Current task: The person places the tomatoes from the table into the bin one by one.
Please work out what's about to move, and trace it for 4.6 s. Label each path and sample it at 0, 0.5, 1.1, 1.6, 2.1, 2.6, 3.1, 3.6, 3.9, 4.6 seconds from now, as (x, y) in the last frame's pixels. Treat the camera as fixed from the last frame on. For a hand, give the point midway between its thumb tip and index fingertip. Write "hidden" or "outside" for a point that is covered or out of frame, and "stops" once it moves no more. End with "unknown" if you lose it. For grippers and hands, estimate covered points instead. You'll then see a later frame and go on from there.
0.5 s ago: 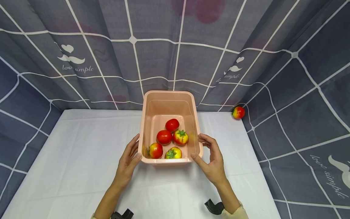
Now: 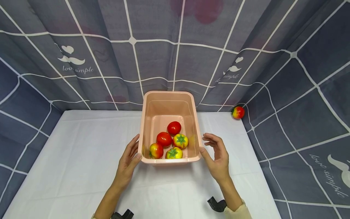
red and yellow tomato: (238, 113) (238, 113) (238, 113) (238, 112) (239, 112) (239, 112) (237, 117) (232, 132) (229, 138) (214, 134)
right hand: (203, 142) (226, 128) (237, 116) (238, 110) (238, 111) (238, 111) (238, 115) (236, 130) (234, 137) (217, 134)

